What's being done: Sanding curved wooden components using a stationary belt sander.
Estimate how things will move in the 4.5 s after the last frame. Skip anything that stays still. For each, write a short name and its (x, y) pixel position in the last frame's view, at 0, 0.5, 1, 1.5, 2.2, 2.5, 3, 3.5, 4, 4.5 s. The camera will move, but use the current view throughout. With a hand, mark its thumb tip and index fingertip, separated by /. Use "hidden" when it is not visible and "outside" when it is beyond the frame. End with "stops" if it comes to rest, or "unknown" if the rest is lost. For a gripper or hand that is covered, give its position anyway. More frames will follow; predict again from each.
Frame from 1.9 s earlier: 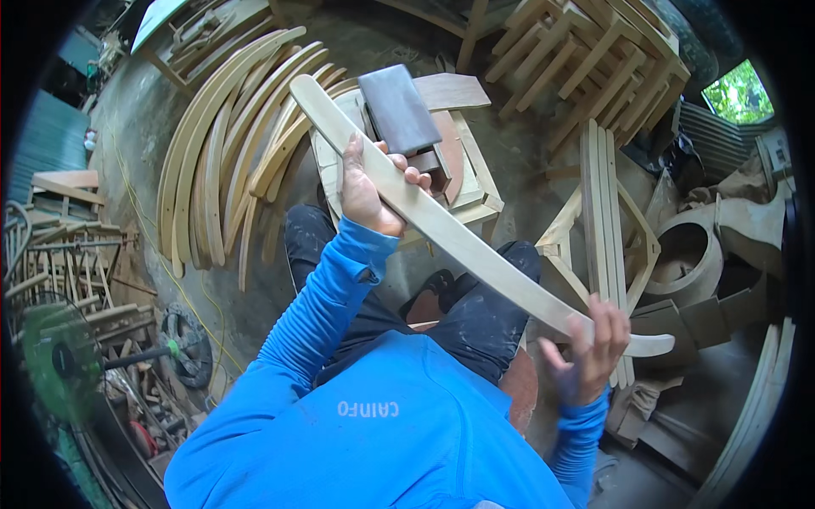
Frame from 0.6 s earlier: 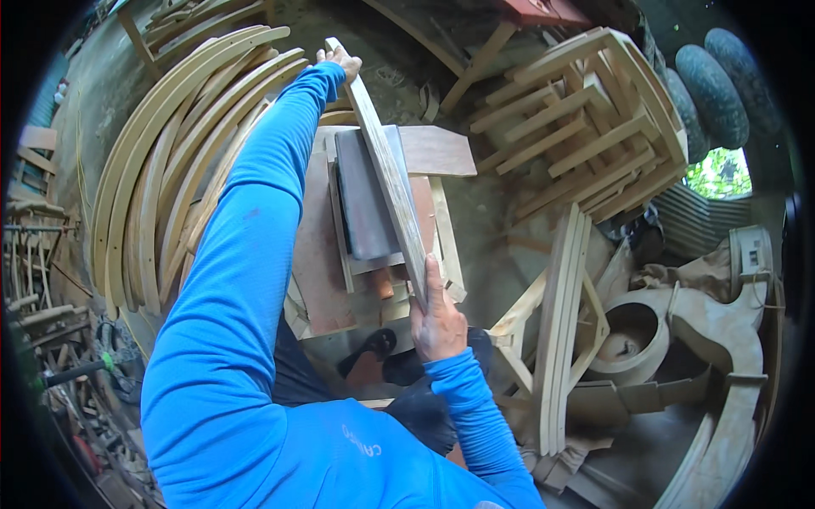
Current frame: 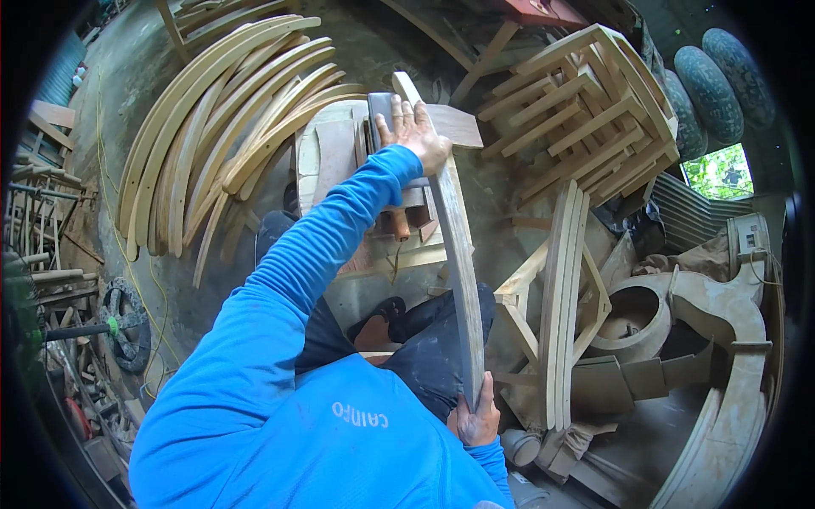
curved wooden slat: (457, 242) (437, 166) (435, 142) (458, 224) (442, 206) (433, 160) (441, 124) (414, 107) (422, 161) (417, 134)
left hand: (441, 137)/(412, 99) (408, 72)/(386, 53) (400, 58)/(378, 43) (456, 163)/(428, 119) (428, 119)/(403, 86) (409, 77)/(390, 57) (411, 46)/(399, 37) (401, 63)/(386, 42) (436, 198)/(426, 154) (430, 137)/(422, 87)
right hand: (461, 396)/(489, 371) (452, 287)/(474, 249) (431, 157)/(446, 125) (460, 352)/(486, 317) (455, 369)/(471, 350) (453, 305)/(469, 275) (434, 160)/(446, 138) (412, 137)/(425, 118) (419, 325)/(436, 303) (409, 260)/(431, 242)

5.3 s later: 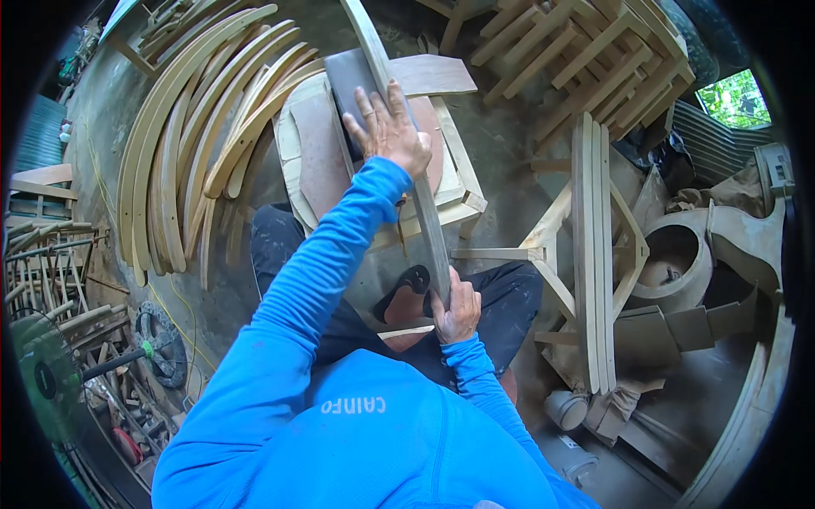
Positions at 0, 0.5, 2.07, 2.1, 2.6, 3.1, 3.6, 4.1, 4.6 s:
curved wooden slat: (413, 159) (405, 69) outside outside (521, 98) (546, 213) (555, 137) outside outside
left hand: (417, 137)/(385, 82) outside unknown
right hand: (434, 291)/(451, 267) (411, 155)/(430, 129) (340, 69)/(371, 43) (336, 56)/(366, 31) unknown

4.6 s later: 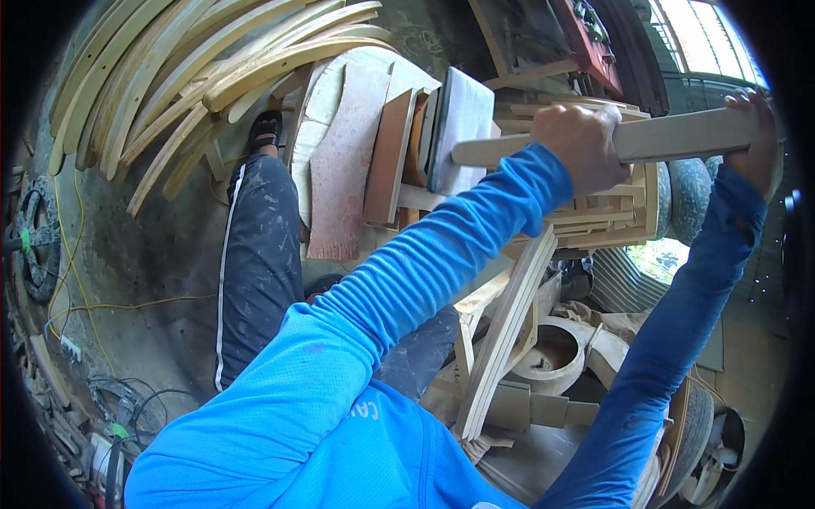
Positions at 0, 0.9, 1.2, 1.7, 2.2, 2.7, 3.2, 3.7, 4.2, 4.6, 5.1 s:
curved wooden slat: (643, 140) (620, 116) (625, 129) (632, 198) (581, 269) (528, 294) (565, 347) (540, 292) (545, 333) (547, 356) (507, 276)
left hand: (621, 162)/(607, 125) (601, 146)/(578, 118) (602, 165)/(581, 137) (606, 210)/(598, 178) (534, 215)/(545, 192) (484, 217)/(506, 161) (509, 255)/(531, 238) (504, 218)/(547, 182) (507, 270)/(524, 264) (526, 306)/(552, 305) (480, 249)/(536, 229)
right hand: (725, 117)/(743, 86) (692, 27)/(683, 25) (683, 23)/(679, 26) (782, 193)/(774, 167) (650, 365)/(657, 364) (534, 335)/(552, 333) (615, 488)/(629, 463) (540, 297)/(556, 290) (551, 397)/(565, 383) (563, 464)/(546, 433) (477, 338)/(509, 298)

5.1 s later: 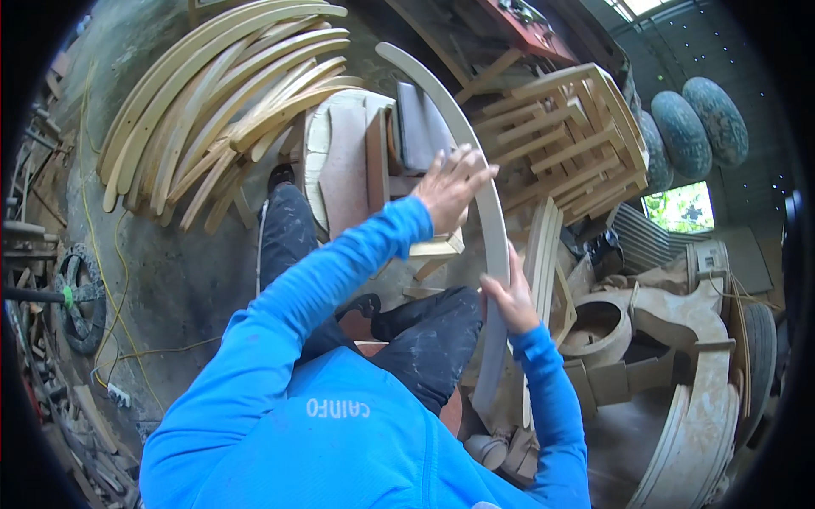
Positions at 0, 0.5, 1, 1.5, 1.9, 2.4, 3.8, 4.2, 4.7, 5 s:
curved wooden slat: (490, 216) (481, 204) (502, 246) (469, 142) (468, 185) (535, 279) (497, 195) (522, 259) (446, 112) (448, 145)
left hand: (461, 204)/(495, 167) (464, 215)/(484, 183) (489, 267)/(521, 221) (439, 261)/(457, 212) (460, 251)/(486, 209) (522, 271)/(541, 264) (492, 235)/(512, 190) (532, 330)/(553, 293) (426, 230)/(414, 191) (441, 200)/(443, 204)
right hand: (484, 280)/(504, 240) (478, 265)/(500, 229) (517, 392)/(540, 366) (485, 183)/(485, 145) (514, 284)/(511, 249) (645, 416)/(666, 425) (535, 241)/(547, 225) (609, 409)/(627, 391) (447, 128)/(450, 116) (454, 184)/(457, 169)

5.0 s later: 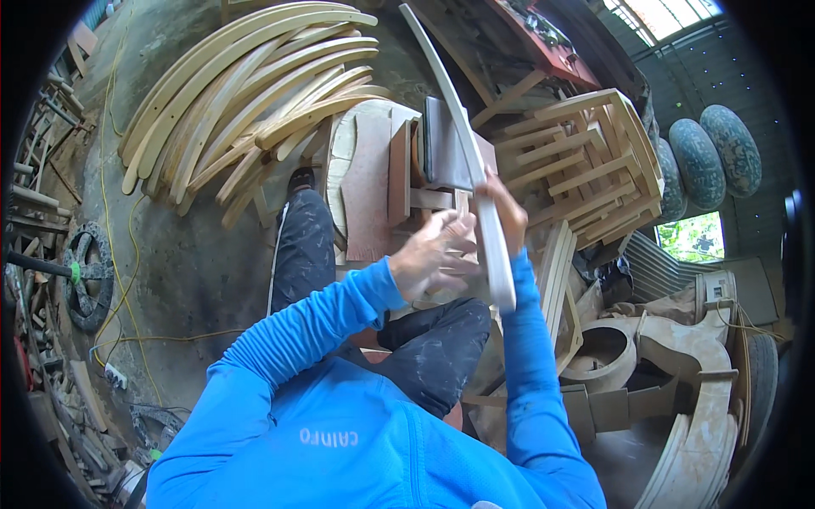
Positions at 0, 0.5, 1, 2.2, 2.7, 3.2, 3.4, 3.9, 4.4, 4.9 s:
curved wooden slat: (475, 163) (505, 276) (503, 220) (492, 228) (493, 153) (487, 193) (488, 152) (481, 188) (616, 210) (510, 267)
left hand: (466, 215)/(465, 220) (514, 428)/(506, 418) (496, 388)/(479, 367) (478, 344)/(482, 338) (416, 259)/(423, 254) (432, 268)/(439, 266) (421, 259)/(428, 257) (435, 259)/(439, 255) (634, 239)/(619, 184) (503, 306)/(524, 290)
right hand: (477, 202)/(482, 188) (502, 377)/(527, 345) (501, 288)/(522, 253) (507, 340)/(518, 305) (499, 203)/(517, 167) (502, 304)/(518, 265) (499, 187)/(496, 147) (511, 271)/(510, 227) (534, 371)/(573, 345) (591, 402)/(602, 384)

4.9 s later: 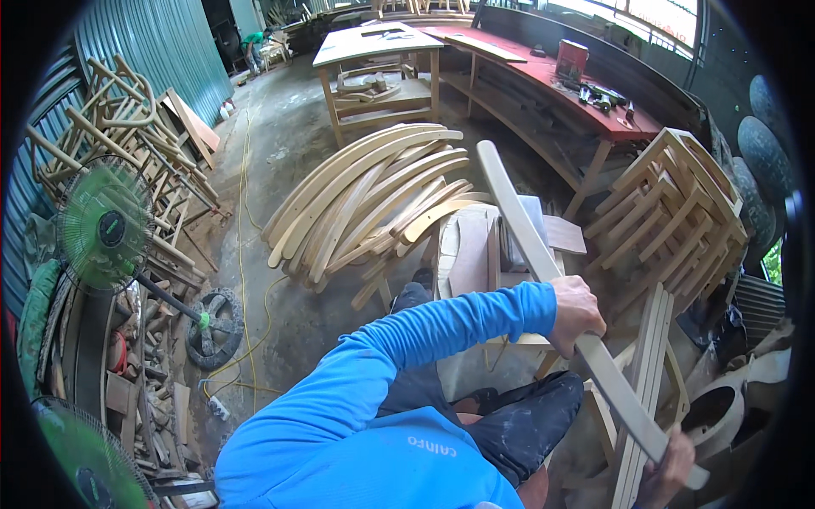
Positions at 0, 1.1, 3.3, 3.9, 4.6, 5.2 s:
curved wooden slat: (570, 318) (549, 222) (570, 327) (597, 293) (552, 238) (597, 310)
left hand: (564, 352)/(584, 336) (524, 333)/(528, 300) (572, 348)/(587, 339) (610, 327)/(618, 277) (540, 319)/(539, 280) (579, 340)/(586, 290)
right hand: (667, 447)/(677, 424) (553, 232)/(556, 223) (609, 473)/(629, 450) (706, 374)/(705, 363) (565, 245)/(577, 235) (654, 428)/(672, 412)

